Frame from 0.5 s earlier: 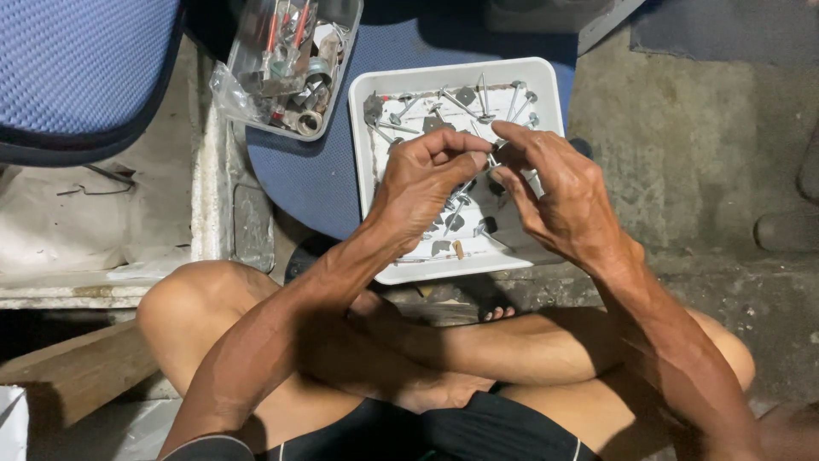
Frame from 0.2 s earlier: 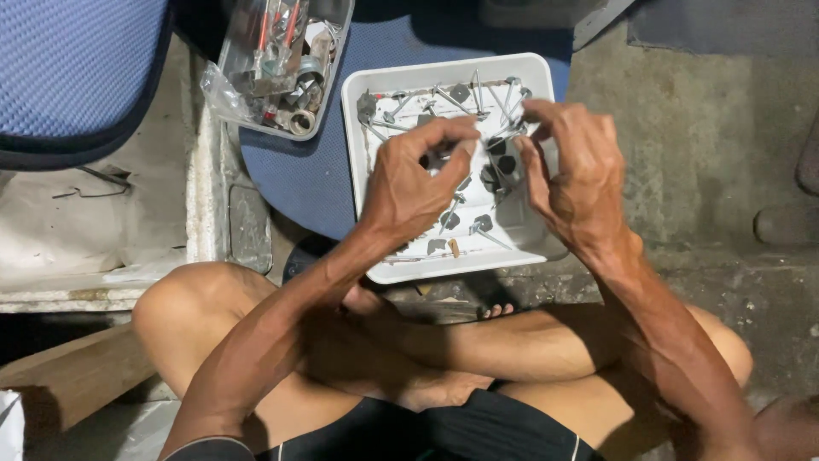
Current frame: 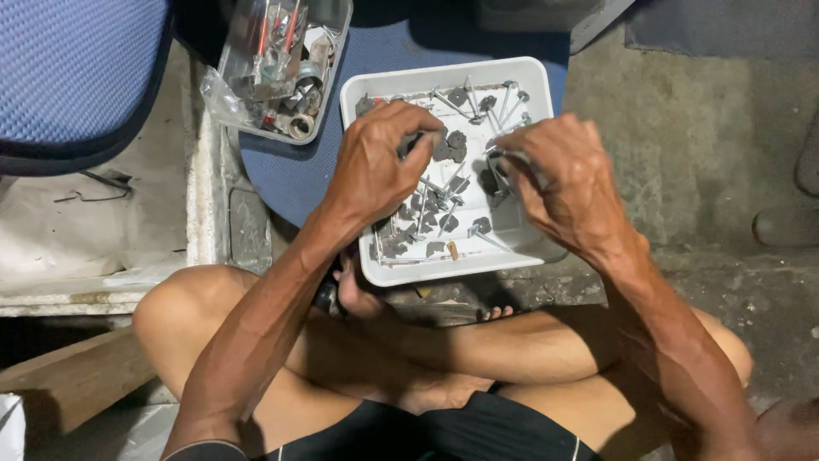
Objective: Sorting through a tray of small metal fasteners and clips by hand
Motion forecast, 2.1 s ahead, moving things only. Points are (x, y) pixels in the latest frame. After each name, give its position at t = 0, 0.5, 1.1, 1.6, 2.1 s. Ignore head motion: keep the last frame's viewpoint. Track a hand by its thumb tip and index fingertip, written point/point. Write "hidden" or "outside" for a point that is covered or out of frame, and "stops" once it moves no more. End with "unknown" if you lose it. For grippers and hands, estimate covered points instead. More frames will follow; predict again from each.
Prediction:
silver roofing nail: hidden hidden (496, 180) (492, 166) (480, 169)
left hand: (429, 138)/(442, 132) (436, 152)/(440, 150) (444, 148)/(456, 149) (442, 140)/(447, 133) (455, 147)/(460, 137)
right hand: (508, 160)/(501, 149) (498, 222)/(489, 208) (522, 211)/(511, 194) (505, 180)/(496, 177) (493, 175)/(482, 177)

